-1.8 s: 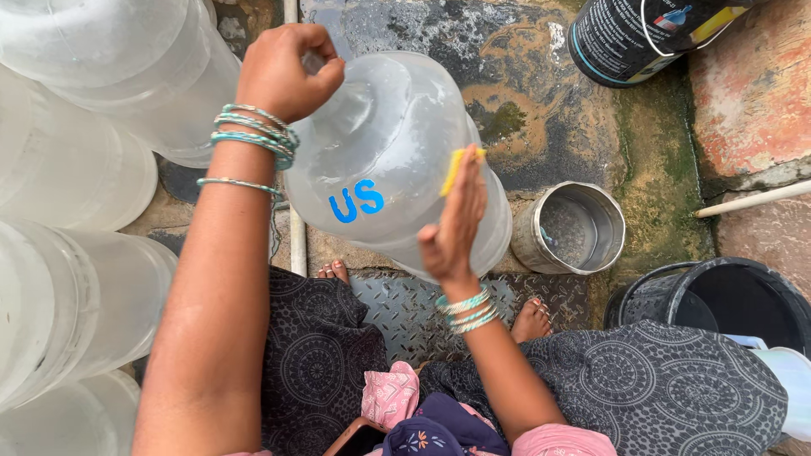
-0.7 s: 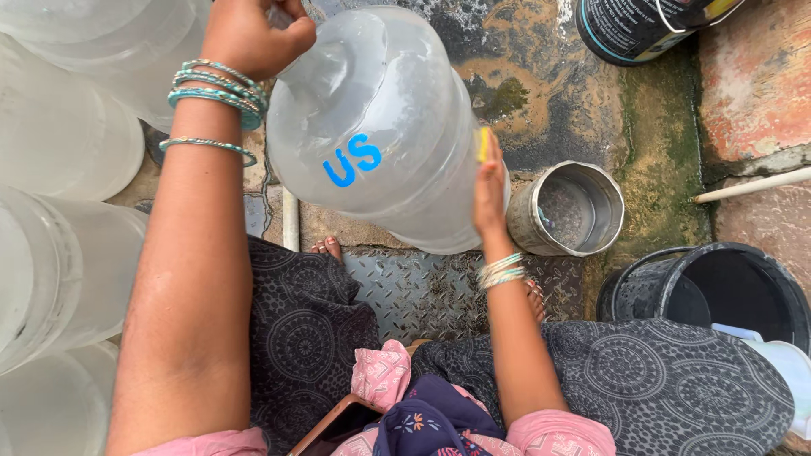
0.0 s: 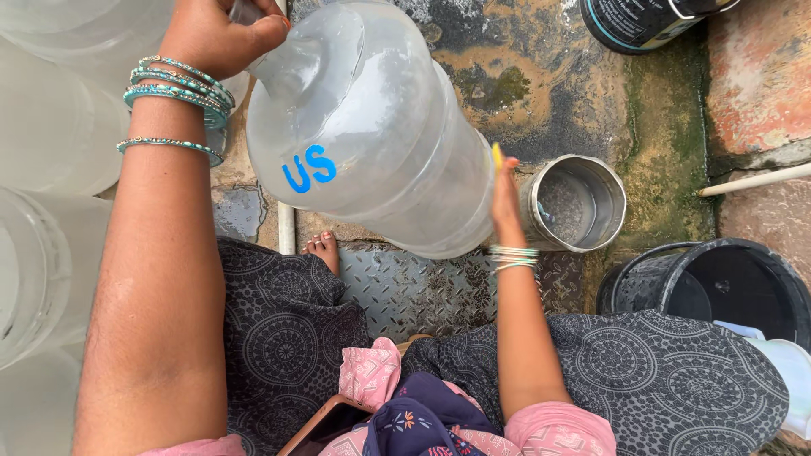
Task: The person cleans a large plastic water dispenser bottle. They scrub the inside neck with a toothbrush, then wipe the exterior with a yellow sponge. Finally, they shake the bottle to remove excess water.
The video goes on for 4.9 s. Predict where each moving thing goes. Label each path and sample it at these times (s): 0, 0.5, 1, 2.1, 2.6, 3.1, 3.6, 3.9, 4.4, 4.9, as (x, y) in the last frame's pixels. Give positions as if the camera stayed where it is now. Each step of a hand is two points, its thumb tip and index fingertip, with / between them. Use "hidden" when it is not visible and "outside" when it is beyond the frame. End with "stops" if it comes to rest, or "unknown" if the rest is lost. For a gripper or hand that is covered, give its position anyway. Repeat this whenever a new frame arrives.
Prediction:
clear plastic water bottle marked US: (367, 129) (369, 127) (367, 119) (365, 115) (375, 111) (366, 114) (373, 111) (389, 100) (395, 113) (389, 120)
yellow sponge: (498, 156) (507, 192) (439, 137) (423, 141) (491, 155) (484, 151) (406, 164) (502, 150) (485, 139) (511, 186)
left hand: (274, 27)/(275, 24) (274, 21)/outside (260, 15)/(255, 7) (250, 22)/(252, 6) (260, 13)/(254, 5) (268, 17)/(263, 7) (272, 4)/(255, 1) outside (277, 5)/(264, 3) (250, 8)/(237, 6)
right hand: (511, 160)/(497, 143) (534, 186)/(500, 180) (438, 189)/(450, 127) (412, 205)/(432, 138) (473, 170)/(492, 148) (472, 173)/(492, 143) (356, 225)/(408, 162) (478, 167)/(506, 146) (454, 165)/(489, 139) (530, 183)/(497, 176)

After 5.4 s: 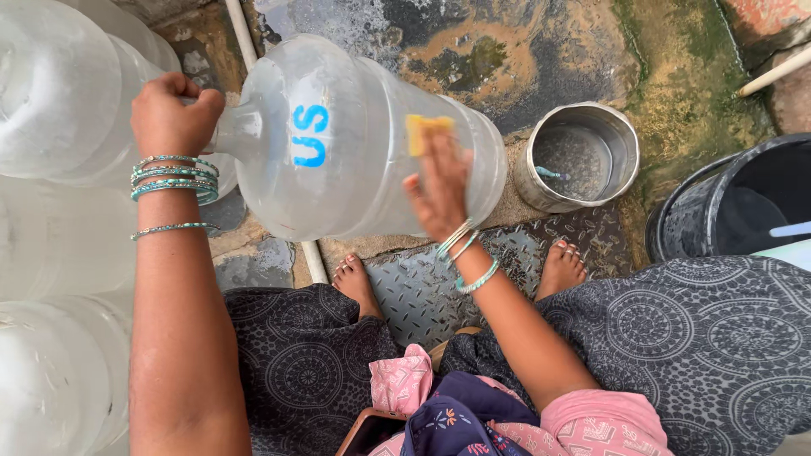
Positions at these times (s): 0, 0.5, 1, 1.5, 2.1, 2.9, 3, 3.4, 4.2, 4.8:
clear plastic water bottle marked US: (359, 146) (358, 147) (354, 151) (358, 146) (343, 154) (349, 151) (349, 155) (340, 151) (336, 157) (360, 131)
yellow sponge: (427, 133) (422, 150) (503, 168) (478, 138) (488, 158) (482, 167) (443, 148) (463, 167) (411, 149) (390, 179)
left hand: (209, 99)/(199, 102) (218, 99)/(205, 103) (218, 100)/(206, 106) (212, 103)/(199, 111) (209, 107)/(195, 110) (219, 104)/(205, 105) (222, 103)/(206, 103) (212, 99)/(198, 102) (229, 102)/(210, 100) (238, 80)/(213, 80)
right hand: (416, 174)/(438, 128) (408, 199)/(431, 152) (509, 179)/(495, 164) (462, 155)/(474, 135) (491, 169)/(496, 154) (458, 178)/(483, 161) (426, 181)/(448, 148) (426, 207)/(465, 162) (404, 194)/(420, 138) (356, 240)/(397, 167)

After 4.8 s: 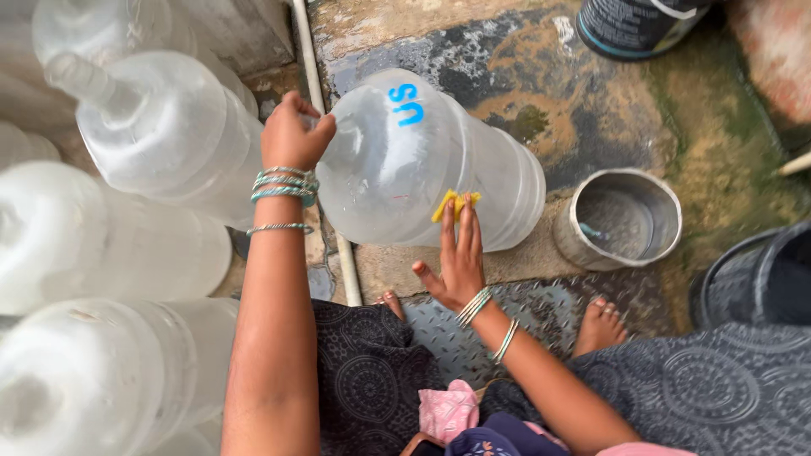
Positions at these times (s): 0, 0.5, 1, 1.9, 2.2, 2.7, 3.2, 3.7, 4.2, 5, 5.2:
clear plastic water bottle marked US: (424, 165) (424, 161) (428, 167) (415, 169) (419, 170) (420, 179) (400, 175) (409, 165) (416, 162) (421, 164) (419, 173)
yellow sponge: (452, 204) (451, 177) (479, 153) (410, 217) (443, 127) (324, 186) (460, 119) (472, 189) (492, 178) hidden hidden
left hand: (331, 118)/(311, 117) (332, 116)/(308, 115) (364, 127)/(343, 117) (369, 118)/(346, 107) (381, 120)/(361, 108) (405, 132)/(385, 112) (358, 129)/(337, 115) (353, 129)/(332, 119) (351, 136)/(334, 124) (335, 140)/(321, 132) (327, 141)/(312, 137)
right hand: (420, 254)/(458, 194) (415, 243)/(449, 179) (472, 215)/(486, 149) (378, 271)/(383, 222) (409, 183)/(419, 135) (301, 251)/(323, 186) (446, 178)/(465, 118) (437, 244)/(470, 192) (472, 218)/(494, 178) (562, 214)/(524, 214) (565, 200)/(533, 199)

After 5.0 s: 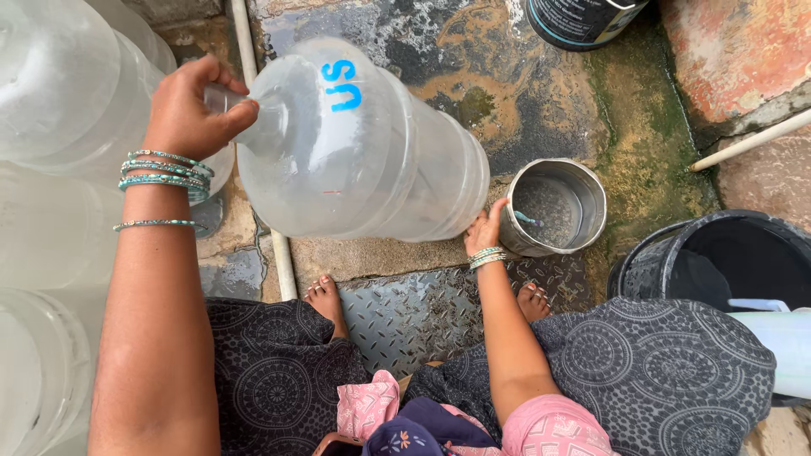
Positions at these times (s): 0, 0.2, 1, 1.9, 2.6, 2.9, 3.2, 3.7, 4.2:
clear plastic water bottle marked US: (355, 146) (354, 156) (345, 152) (345, 154) (337, 147) (334, 146) (342, 144) (340, 156) (332, 152)
yellow sponge: hidden hidden (477, 171) hidden (409, 171) (465, 177) (453, 172) (476, 171) (473, 180)
left hand: (251, 110)/(234, 99) (242, 110)/(225, 104) (238, 107)/(221, 105) (239, 106)/(222, 101) (220, 99)/(197, 97) (219, 98)/(198, 96) (221, 96)/(203, 93) (232, 101)/(215, 100) (221, 101)/(209, 99)
right hand: (509, 206)/(473, 203) (512, 192)/(483, 189) (458, 189)/(478, 169) (497, 208)/(478, 204) (411, 189)/(415, 173) (448, 197)/(466, 176) (438, 190)/(453, 171) (489, 176)/(485, 164) (478, 197)/(481, 175)

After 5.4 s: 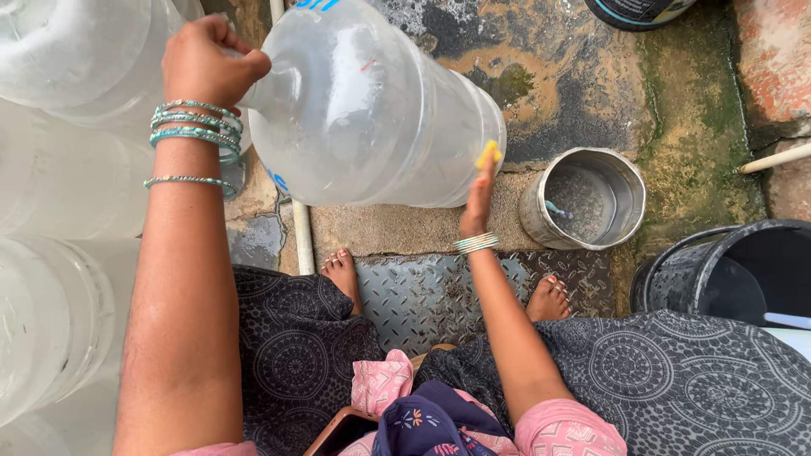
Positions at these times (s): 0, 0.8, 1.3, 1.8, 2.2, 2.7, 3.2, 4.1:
clear plastic water bottle marked US: (370, 109) (366, 126) (361, 126) (358, 137) (350, 136) (384, 128) (392, 131) (380, 126)
yellow sponge: (488, 156) (440, 149) (402, 143) (413, 84) (412, 146) (398, 205) (428, 107) (397, 161)
left hand: (256, 60)/(239, 61) (258, 74)/(235, 76) (250, 69)/(220, 68) (254, 64)/(221, 57) (258, 65)/(236, 57) (278, 47)/(247, 39) (302, 44)/(282, 44) (304, 50)/(281, 41)
right hand: (475, 181)/(490, 148) (524, 187)/(487, 188) (400, 197)/(418, 150) (415, 115)/(433, 82) (380, 190)/(421, 138) (348, 252)/(399, 193) (400, 160)/(435, 102) (351, 211)/(397, 152)

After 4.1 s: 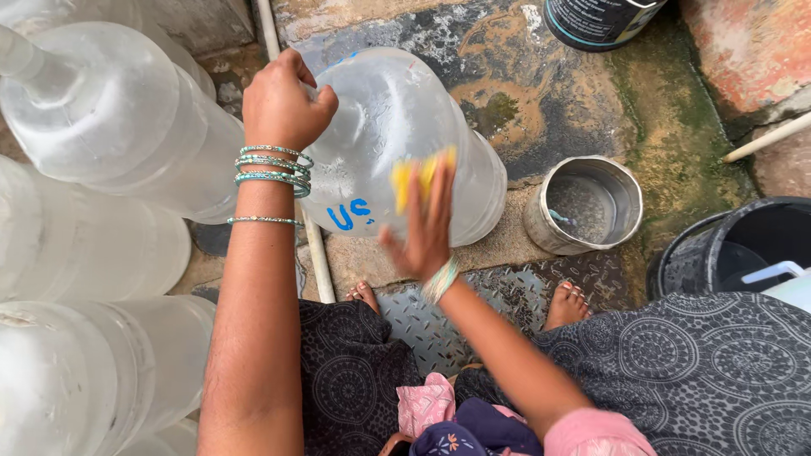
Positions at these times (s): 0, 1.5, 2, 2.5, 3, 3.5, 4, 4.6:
clear plastic water bottle marked US: (397, 149) (386, 160) (378, 158) (372, 150) (369, 148) stops
yellow sponge: (421, 176) (381, 89) (325, 226) (417, 193) (434, 164) (420, 184) (436, 158) (455, 154)
left hand: (325, 92)/(304, 87) (354, 88)/(327, 87) (323, 87)/(305, 84) (296, 89)/(277, 87) (291, 92)/(274, 90) (286, 89)/(272, 91) (283, 90)/(272, 91) (270, 100)/(260, 102)
right hand: (384, 226)/(419, 168) (346, 166)/(367, 89) (314, 305)/(313, 233) (375, 257)/(413, 193) (402, 214)/(440, 160) (392, 241)/(427, 177) (425, 205)/(441, 152) (441, 188)/(457, 148)

